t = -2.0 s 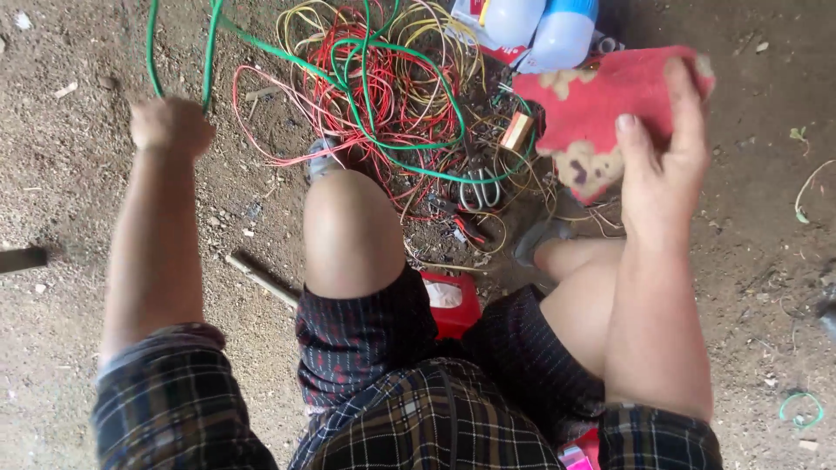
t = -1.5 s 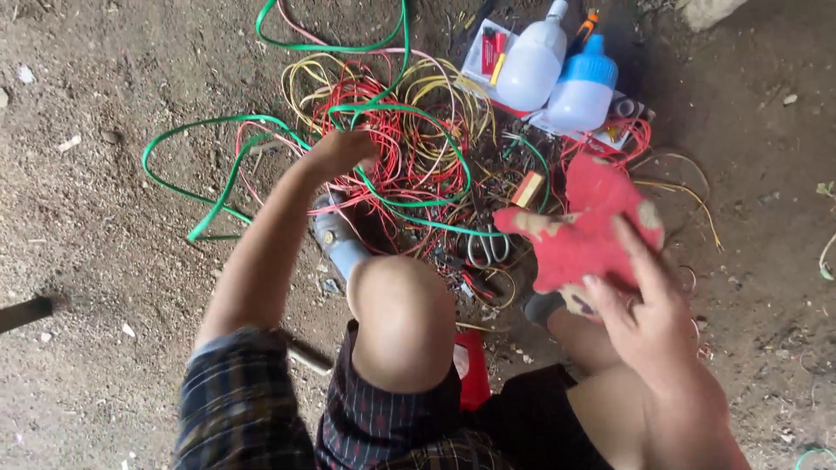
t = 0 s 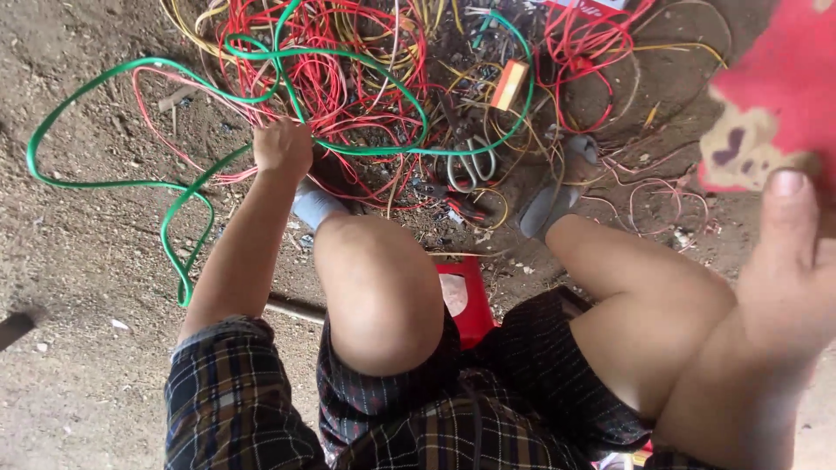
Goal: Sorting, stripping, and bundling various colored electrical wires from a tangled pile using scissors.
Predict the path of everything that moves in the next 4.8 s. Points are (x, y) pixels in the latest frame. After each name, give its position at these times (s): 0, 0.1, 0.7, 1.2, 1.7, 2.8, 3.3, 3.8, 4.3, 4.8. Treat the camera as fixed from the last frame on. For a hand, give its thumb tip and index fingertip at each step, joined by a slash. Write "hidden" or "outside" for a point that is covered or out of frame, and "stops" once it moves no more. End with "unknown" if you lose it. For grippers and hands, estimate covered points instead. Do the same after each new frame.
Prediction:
green electrical cable: (278, 72) (282, 72) (305, 280) outside (402, 422) (280, 355) (276, 370) (389, 388) (415, 393) (449, 456)
red and beige patterned cloth: (777, 104) (798, 114) (815, 243) (630, 390) (619, 257) (800, 93) (593, 294) (762, 341) (661, 330) (616, 307)
left hand: (300, 144)/(294, 152) (288, 146)/(286, 158) (289, 300)/(275, 298) outside outside outside (528, 339)/(521, 306) (365, 255)/(376, 218) (357, 331)/(338, 367) (476, 444)/(443, 407)
right hand: (798, 176)/(792, 161) (798, 174)/(800, 155) (788, 262)/outside (540, 373)/(690, 462) (638, 234)/(672, 236) outside (680, 304)/(701, 286) outside outside/(777, 299) (700, 302)/(703, 288)

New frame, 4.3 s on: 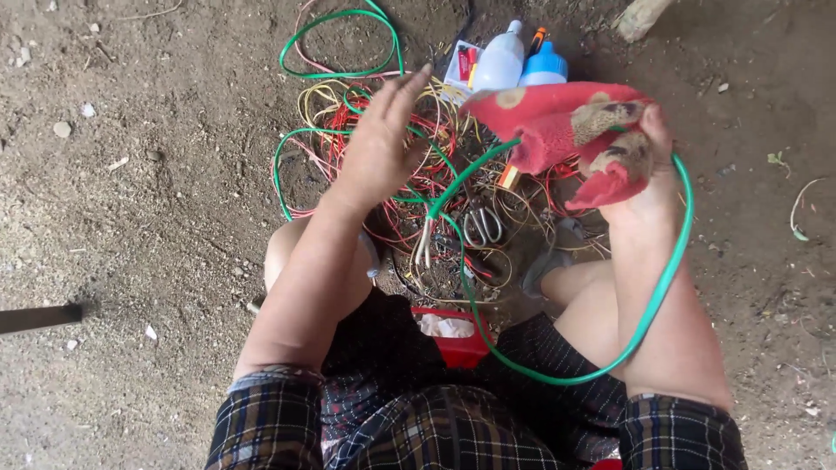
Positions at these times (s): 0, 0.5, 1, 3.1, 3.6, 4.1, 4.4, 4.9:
green electrical cable: (444, 215) (463, 232) (393, 176) (386, 164) (409, 230) (400, 180) (347, 190) (367, 208)
red and beige patterned cloth: (575, 134) (558, 146) (637, 131) (572, 159) (507, 194) (469, 248) (518, 225) (644, 179)
left hand: (423, 145)/(430, 88) (481, 198)/(463, 199) (335, 107)/(342, 117) (485, 158)/(494, 166) (462, 136)/(471, 137) (356, 98)/(383, 132) (187, 116)/(214, 144) (227, 220)/(249, 237)
right hand: (652, 110)/(614, 102) (591, 122)/(595, 125) (687, 153)/(707, 140) (594, 135)/(573, 121) (519, 168)/(528, 161) (463, 258)/(455, 250) (524, 234)/(522, 232) (649, 133)/(652, 129)

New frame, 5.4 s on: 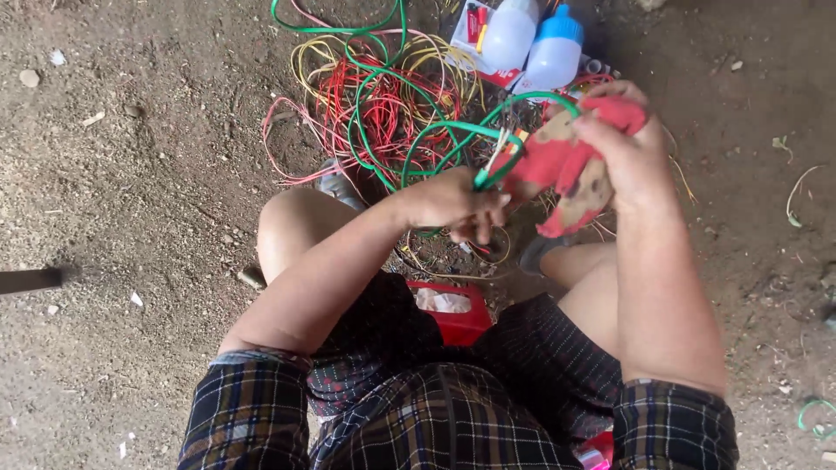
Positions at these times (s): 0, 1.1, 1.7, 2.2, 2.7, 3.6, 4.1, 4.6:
green electrical cable: (438, 131) (476, 101) (416, 153) (319, 109) (376, 114) (469, 114) (477, 131) (463, 115)
red and beige patterned cloth: (575, 157) (597, 130) (492, 208) (592, 230) (589, 211) (527, 193) (539, 204) (553, 168)
left hand: (504, 202)/(496, 226) (495, 127)/(513, 77) (424, 92)/(449, 77) (103, 45)/(120, 83) (214, 62)/(260, 78) (494, 197)/(488, 193) (503, 188)/(509, 175) (493, 139)/(496, 144)
right hand: (577, 126)/(593, 104) (653, 110)/(654, 106) (469, 197)/(472, 190) (561, 211)/(556, 207) (560, 161)/(572, 146) (524, 147)/(532, 123) (527, 165)/(511, 127) (549, 141)/(572, 85)

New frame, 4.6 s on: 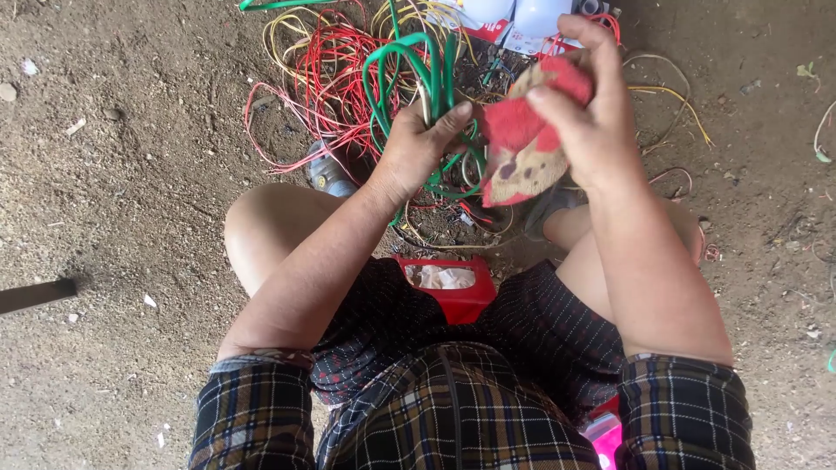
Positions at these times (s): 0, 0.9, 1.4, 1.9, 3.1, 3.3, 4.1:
green electrical cable: (428, 85) (362, 140) (180, 112) (323, 103) (256, 112) (147, 128) (255, 238)
red and beige patterned cloth: (533, 134) (466, 206) (540, 232) (386, 210) (334, 218) (415, 239) (644, 139)
left hand: (466, 109)/(473, 112) (240, 42)/(274, 82) outside (115, 33)/(133, 60) outside/(33, 114) outside (121, 297)/(140, 288)
right hand: (525, 104)/(546, 35) (449, 215)/(450, 196) (521, 228)/(518, 221) (378, 235)/(341, 202) (341, 244)/(321, 228) (416, 255)/(405, 256) (672, 73)/(670, 74)

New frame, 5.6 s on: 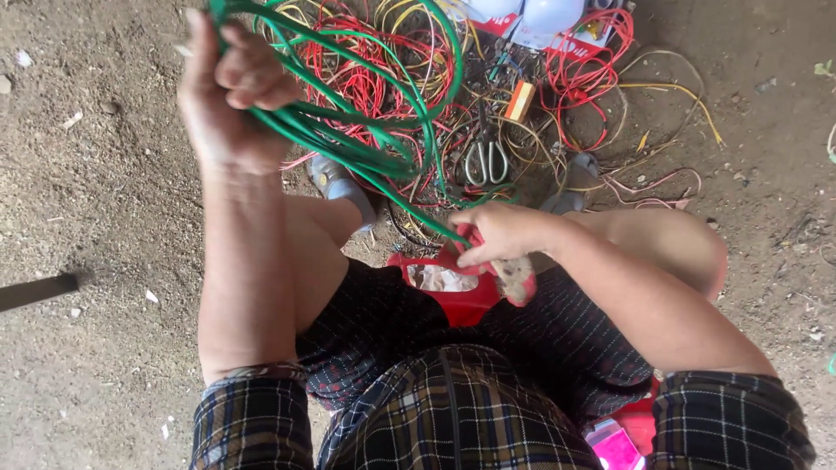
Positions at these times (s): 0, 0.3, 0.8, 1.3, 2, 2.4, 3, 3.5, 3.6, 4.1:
green electrical cable: (340, 120) (257, 113) (157, 112) (162, 110) (433, 78) (439, 105) (416, 114) (246, 114) (207, 109) (132, 125)
red and beige patterned cloth: (503, 264) (518, 263) (589, 277) (639, 227) (517, 195) (478, 209) (450, 242) (533, 227) (534, 232) (584, 215)
left hand: (190, 19)/(227, 34) (67, 40)/(95, 50) outside/(13, 105) outside/(9, 108) (474, 122)/(457, 142) (483, 129)/(471, 141) (348, 64)/(383, 72) (49, 68)/(92, 62) (0, 73)/(21, 57) outside
right hand: (459, 265)/(463, 249) (485, 277)/(484, 261) (553, 281)/(551, 269) (613, 184)/(614, 187) (516, 144)/(510, 126) (454, 194)/(463, 171) (421, 246)/(419, 217) (493, 223)/(489, 207) (499, 232)/(490, 203) (537, 187)/(553, 169)

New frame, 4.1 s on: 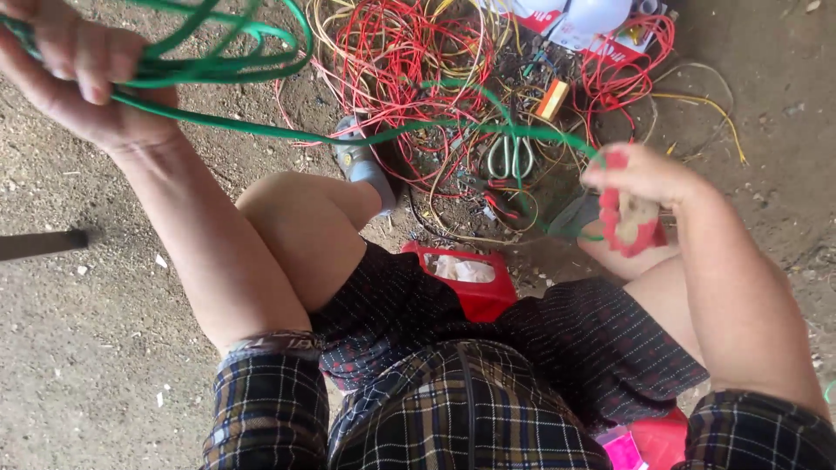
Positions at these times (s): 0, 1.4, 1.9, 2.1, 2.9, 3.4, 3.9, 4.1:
green electrical cable: (209, 68) (468, 93) (407, 96) (370, 82) (246, 46) (318, 33) (456, 69) (463, 109)
red and beige patterned cloth: (627, 211) (517, 213) (506, 255) (541, 254) (595, 247) (580, 197) (559, 180) (564, 177)
left hand: (3, 35)/(17, 20) (527, 128)/(508, 130) (385, 14)/(391, 27) outside outside (294, 25)/(282, 14) (522, 166)/(506, 166) (526, 138)/(517, 157)
right hand: (584, 179)/(598, 164) (495, 184)/(532, 118) (475, 249)/(465, 175) (505, 252)/(483, 232) (558, 249)/(542, 232) (609, 110)/(601, 116) (558, 117)/(560, 110) (562, 126)/(553, 109)

